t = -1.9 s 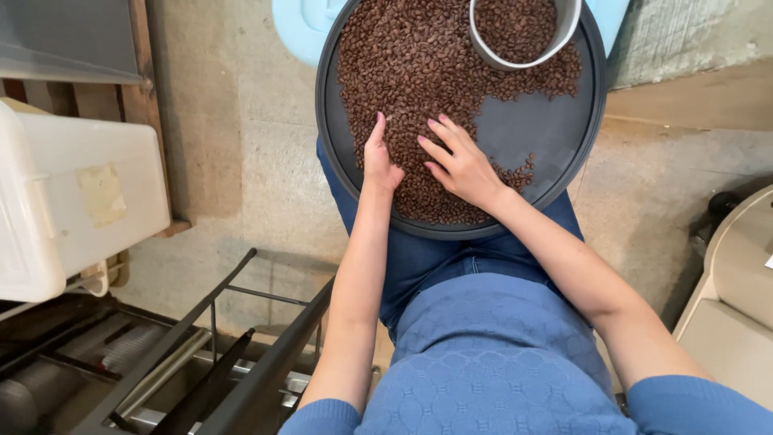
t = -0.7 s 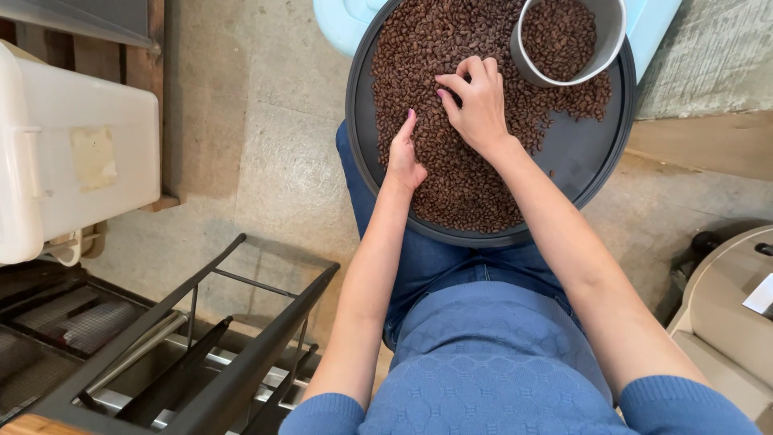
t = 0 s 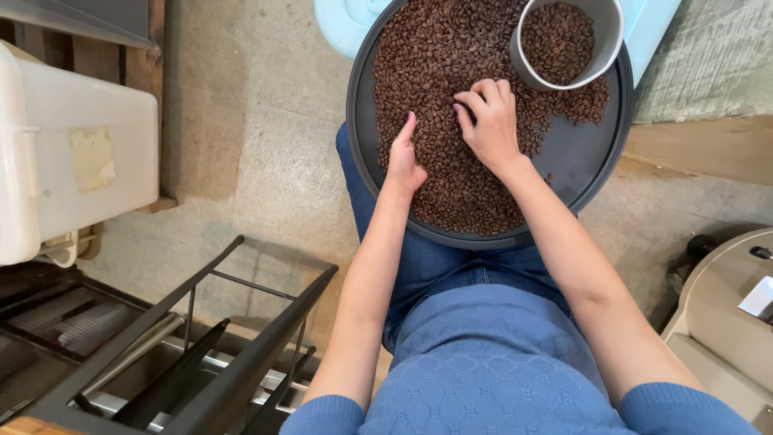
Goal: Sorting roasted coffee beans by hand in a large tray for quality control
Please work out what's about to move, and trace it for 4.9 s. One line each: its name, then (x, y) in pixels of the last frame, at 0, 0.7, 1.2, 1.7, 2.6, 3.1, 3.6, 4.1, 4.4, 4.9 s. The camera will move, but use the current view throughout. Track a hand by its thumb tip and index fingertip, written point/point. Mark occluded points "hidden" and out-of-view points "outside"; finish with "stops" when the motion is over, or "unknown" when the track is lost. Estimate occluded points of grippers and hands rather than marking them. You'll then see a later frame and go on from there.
right hand: (459, 106)/(459, 98) (467, 84)/(468, 75) (456, 93)/(444, 81) (439, 102)/(436, 95) (490, 95)/(475, 95) (452, 140)/(445, 136) (466, 141)/(456, 139) (453, 139)/(448, 138) (530, 65)/(526, 69) (523, 63)/(517, 62)

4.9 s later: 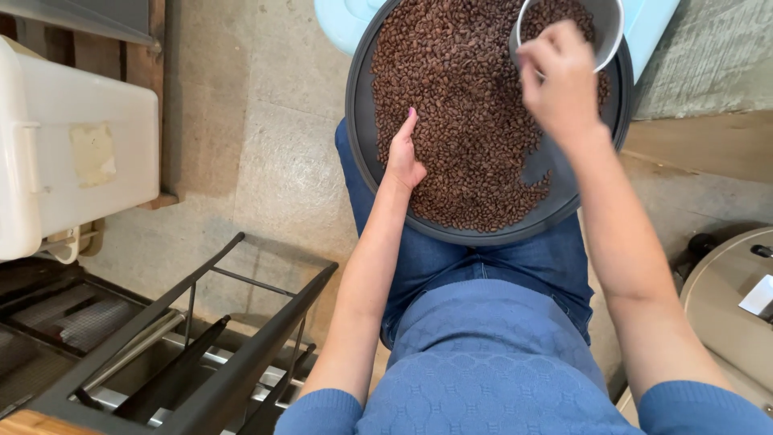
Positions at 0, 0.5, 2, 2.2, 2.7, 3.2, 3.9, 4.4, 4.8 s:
roasted coffee beans: (449, 111) (448, 110) (456, 98) (454, 103) (449, 121) (448, 129) (445, 133) (440, 139) (436, 139)
right hand: (526, 56)/(520, 55) (473, 96)/(471, 88) (427, 140)/(422, 113) (432, 154)/(422, 131) (476, 164)/(477, 143) (473, 152)/(475, 138) (475, 122)/(469, 122) (480, 128)/(474, 126) (472, 134)/(455, 136)

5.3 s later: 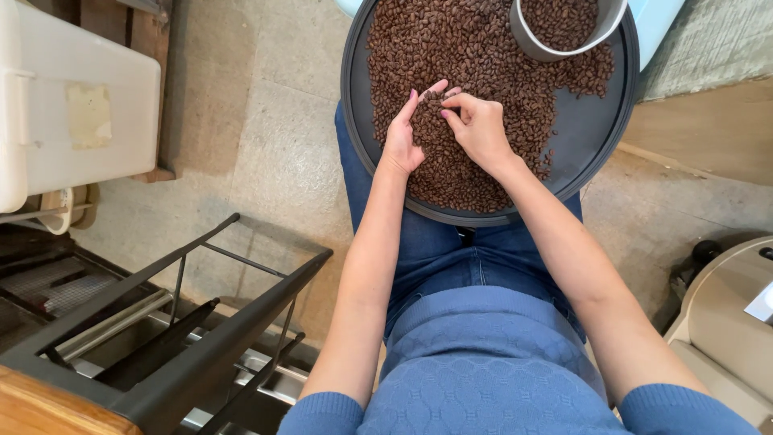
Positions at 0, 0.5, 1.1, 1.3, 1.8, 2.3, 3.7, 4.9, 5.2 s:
right hand: (446, 114)/(442, 108) (467, 90)/(469, 100) (440, 119)/(435, 111) (434, 120)/(430, 112) (458, 124)/(455, 121) (504, 133)/(500, 146) (477, 132)/(472, 135) (469, 127)/(461, 130) (485, 129)/(480, 126)

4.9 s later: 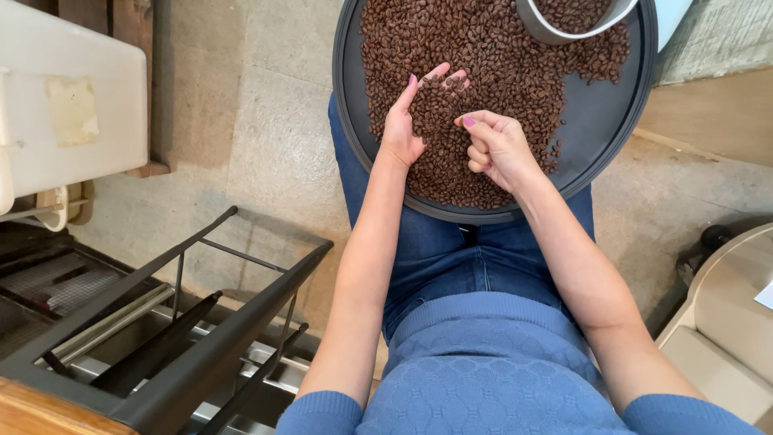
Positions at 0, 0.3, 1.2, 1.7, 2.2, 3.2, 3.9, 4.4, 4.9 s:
right hand: (471, 120)/(462, 124) (488, 123)/(482, 120) (443, 118)/(437, 101) (464, 120)/(465, 108) (447, 112)/(442, 99) (510, 93)/(504, 91) (450, 126)/(444, 115) (532, 75)/(521, 76) unknown

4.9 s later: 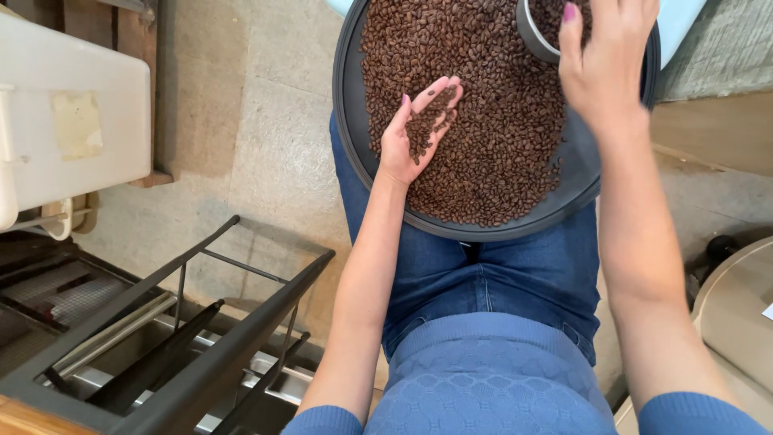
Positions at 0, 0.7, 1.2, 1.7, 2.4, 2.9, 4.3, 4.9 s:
roasted coffee beans: (428, 121) (470, 105) (471, 106) (441, 101) (455, 104) (456, 105) (454, 107) (449, 107)
left hand: (406, 93)/(447, 79) (435, 109)/(451, 82) (433, 105)/(452, 80) (425, 105)/(437, 88) (411, 94)/(420, 103) (412, 96)/(419, 107) (411, 99)/(437, 98) (416, 88)/(425, 99)

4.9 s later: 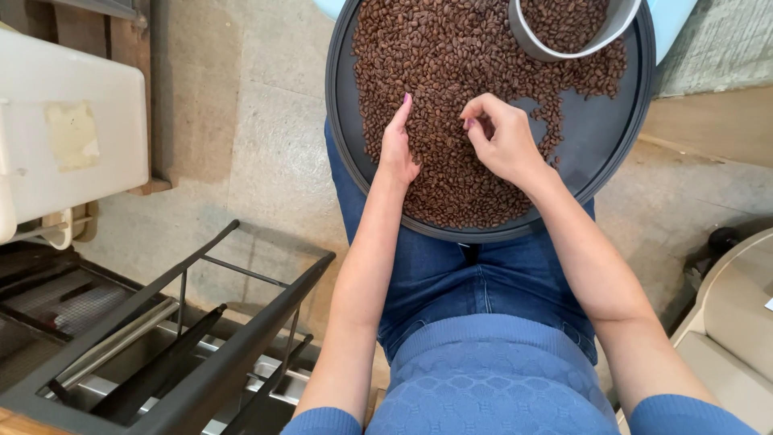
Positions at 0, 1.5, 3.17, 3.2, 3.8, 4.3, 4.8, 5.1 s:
left hand: (410, 88)/(421, 99) (401, 94)/(431, 98) (408, 97)/(434, 96) (409, 97)/(434, 96) (411, 97)/(437, 95) (404, 102)/(427, 96) (415, 89)/(426, 99) (413, 90)/(443, 92)
right hand: (468, 124)/(461, 119) (434, 135)/(428, 127) unknown

